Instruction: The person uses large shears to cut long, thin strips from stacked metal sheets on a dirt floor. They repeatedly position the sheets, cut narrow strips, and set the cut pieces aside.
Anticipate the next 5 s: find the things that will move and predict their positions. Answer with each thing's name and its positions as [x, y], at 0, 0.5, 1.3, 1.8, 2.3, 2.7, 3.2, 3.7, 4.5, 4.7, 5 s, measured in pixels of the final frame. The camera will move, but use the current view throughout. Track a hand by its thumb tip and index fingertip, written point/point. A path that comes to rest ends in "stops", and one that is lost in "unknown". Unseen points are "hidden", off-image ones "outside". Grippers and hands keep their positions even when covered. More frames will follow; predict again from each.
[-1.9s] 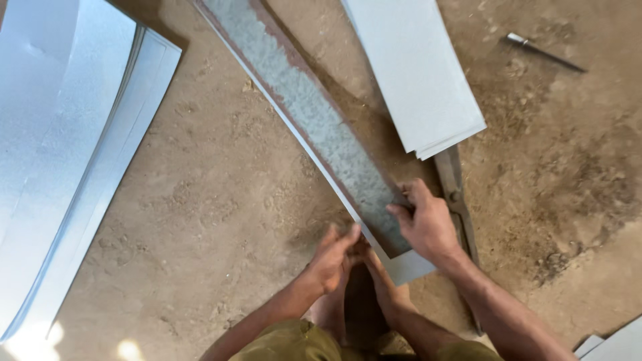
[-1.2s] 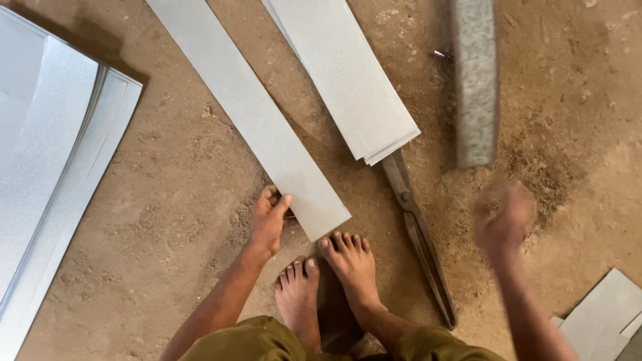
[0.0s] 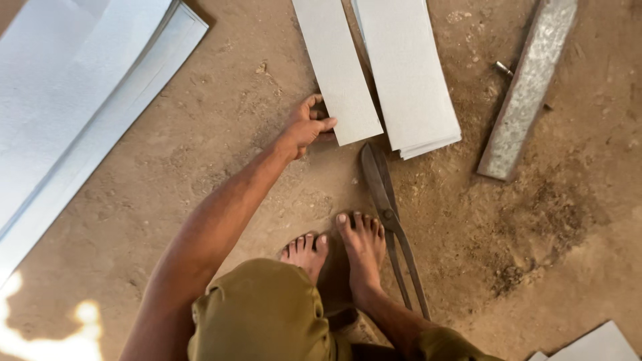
narrow sheet metal strip: [337, 65] [349, 77] [358, 111] [357, 113] [357, 110] [357, 107] [356, 108] [349, 98] [348, 94] [351, 104] [348, 100]
large iron shears: [387, 215] [373, 202] [371, 205] [370, 204] [369, 199] [369, 199] [369, 199] [367, 199] stops
left hand: [339, 116]/[333, 95] [338, 107]/[334, 81] [345, 143]/[345, 126] [342, 142]/[343, 128] [343, 140]/[344, 127] [345, 140]/[345, 128] [343, 140]/[342, 128] [340, 150]/[337, 136] [346, 154]/[344, 148] [353, 176]/[351, 171] [353, 174]/[351, 170]
right hand: [346, 241]/[344, 214] [351, 238]/[358, 218] [345, 236]/[358, 224] [343, 232]/[355, 222] [343, 222]/[356, 218] [345, 222]/[356, 220] [342, 223]/[355, 221] [341, 221]/[356, 219] [341, 232]/[354, 222] [346, 245]/[338, 223] [345, 247]/[346, 223]

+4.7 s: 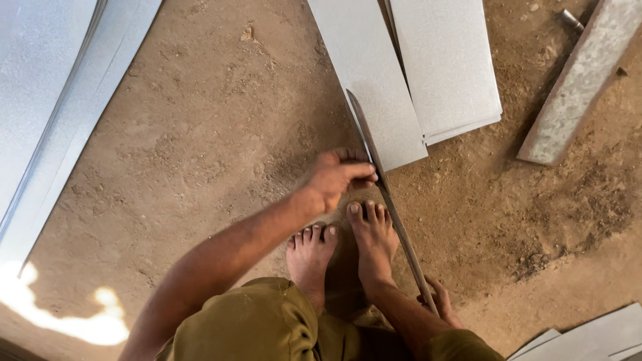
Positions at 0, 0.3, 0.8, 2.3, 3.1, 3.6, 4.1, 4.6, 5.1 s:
narrow sheet metal strip: [367, 72] [364, 65] [364, 57] [368, 66] [362, 64] [364, 71] [362, 85] [360, 75] [360, 75]
large iron shears: [383, 187] [381, 184] [380, 182] [378, 178] [378, 179] [377, 185] [397, 224] [388, 205] [387, 206]
thin curled metal offcut: hidden hidden hidden [361, 140] [360, 138] [354, 120] [363, 151] [364, 160] [362, 158]
left hand: [369, 161]/[367, 156] [368, 159]/[366, 153] [364, 150]/[366, 153] [369, 174]/[368, 175] [360, 179]/[361, 178] [414, 192]/[382, 181] [407, 202]/[398, 201] [369, 192]/[369, 195] [368, 193]/[371, 201]
right hand: [360, 230]/[352, 208] [358, 232]/[360, 207] [359, 227]/[352, 208] [357, 225]/[351, 208] [424, 284]/[417, 286] [412, 268]/[430, 255] [390, 236]/[395, 209] [390, 240]/[386, 209] [394, 240]/[390, 210]

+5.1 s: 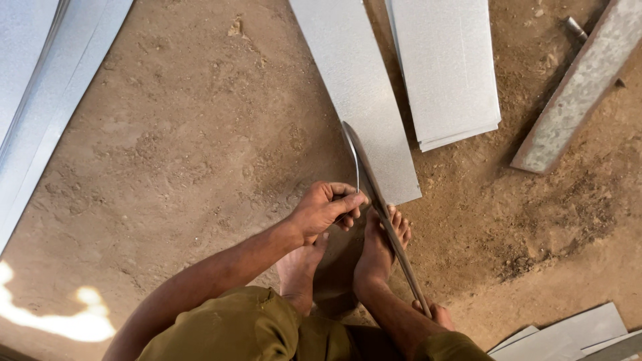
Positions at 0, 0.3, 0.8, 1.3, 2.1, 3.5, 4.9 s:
large iron shears: [379, 206] [369, 180] [364, 176] [360, 154] [348, 124] [330, 78] outside
thin curled metal offcut: [355, 160] [356, 155] [351, 151] [348, 136] [338, 115] [246, 68] [219, 20]
left hand: [361, 197]/[364, 205] [362, 204]/[365, 211] [359, 204]/[361, 209] [341, 206]/[346, 208] [303, 201]/[309, 202] [200, 152]/[209, 149] [132, 98]/[138, 98]
right hand: [384, 241]/[381, 210] [375, 232]/[378, 208] [378, 233]/[378, 205] [375, 232]/[387, 216] [397, 248]/[404, 238] [384, 218]/[384, 233] [354, 155]/[358, 169]

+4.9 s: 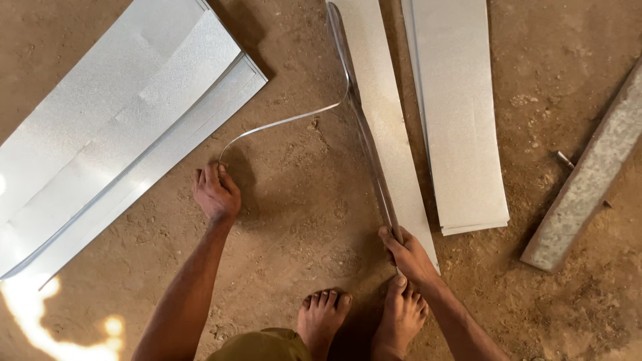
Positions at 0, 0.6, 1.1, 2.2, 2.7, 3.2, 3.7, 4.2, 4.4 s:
narrow sheet metal strip: [383, 120] [383, 120] [383, 120] [383, 120] [383, 120] [377, 129] [364, 81] [279, 70] [285, 85]
large iron shears: [355, 98] [349, 70] [350, 68] [344, 46] [336, 72] [329, 71] stops
thin curled metal offcut: [296, 117] [287, 101] [291, 109] [288, 81] [245, 117] [161, 215] [177, 256] [183, 287] [184, 289]
left hand: [220, 161]/[222, 162] [220, 156]/[222, 156] [223, 158]/[224, 158] [219, 153]/[220, 152] [146, 195]/[159, 192] [108, 321]/[114, 314] [138, 346]/[132, 344] outside outside
right hand: [382, 230]/[383, 244] [377, 204]/[384, 198] [373, 196]/[378, 208] [358, 150]/[367, 172] [350, 200]/[375, 196] [391, 189]/[425, 159] [398, 90]/[400, 99] [326, 93]/[326, 101] [321, 104]/[325, 115]

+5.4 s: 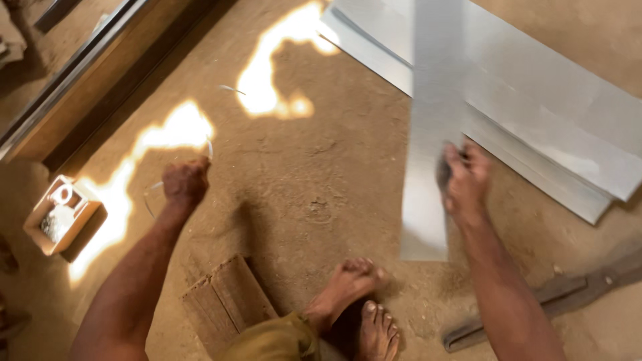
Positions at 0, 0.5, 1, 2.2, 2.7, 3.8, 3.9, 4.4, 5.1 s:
narrow sheet metal strip: [437, 105] [326, 119] [319, 121] [301, 95] stops
stack of medium-width metal strips: hidden hidden hidden outside outside [400, 267] [401, 248] [465, 148] [363, 152]
thin curled metal offcut: [209, 145] [139, 163] stops
low wooden stool: [231, 306] [252, 334] outside hidden hidden hidden hidden hidden hidden
left hand: [211, 163]/[207, 165] [246, 280]/[235, 274] [285, 306]/[283, 294] [270, 261]/[267, 256] [274, 254]/[273, 249] [277, 202]/[282, 130] [261, 190]/[257, 152] [347, 201]/[356, 199] [372, 223]/[372, 225]
right hand: [447, 147]/[446, 152] [343, 133]/[344, 136] [353, 180]/[371, 155] outside outside [348, 312]/[356, 294] [342, 313]/[349, 295] [338, 326]/[345, 306] [339, 307]/[348, 300]

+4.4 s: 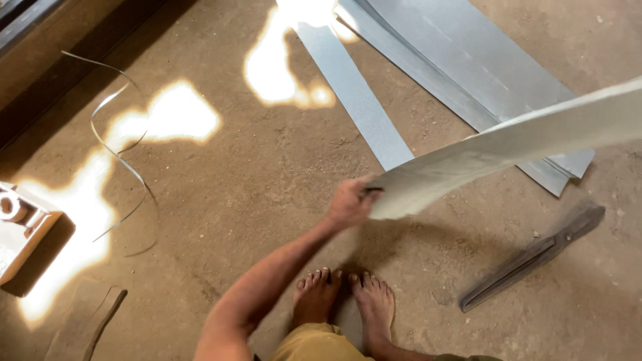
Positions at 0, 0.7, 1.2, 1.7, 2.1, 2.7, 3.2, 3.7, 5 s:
narrow sheet metal strip: [343, 80] [343, 80] [343, 80] [360, 111] [325, 120] [288, 127] [199, 153] [234, 182] [234, 182]
large iron shears: [563, 239] [563, 239] [563, 239] [563, 239] [563, 239] [563, 239] [563, 239] [564, 241] [337, 197]
stack of medium-width metal strips: [512, 142] [380, 143] [384, 128] [438, 122] [407, 132] [385, 132] [369, 131] [379, 159] [379, 159]
left hand: [378, 191]/[386, 189] [388, 209]/[384, 211] [398, 196]/[404, 201] [414, 198]/[413, 171] [329, 194]/[307, 176] [265, 195]/[260, 190] [197, 245]/[195, 243] [290, 231]/[285, 220] [328, 240]/[326, 237]
right hand: [358, 308]/[361, 288] [354, 291]/[359, 283] [420, 184]/[430, 183] [471, 146]/[479, 141] [450, 167]/[451, 163] [421, 170]/[423, 164] [418, 172]/[430, 162] [471, 294]/[486, 297] [387, 211]/[433, 178]

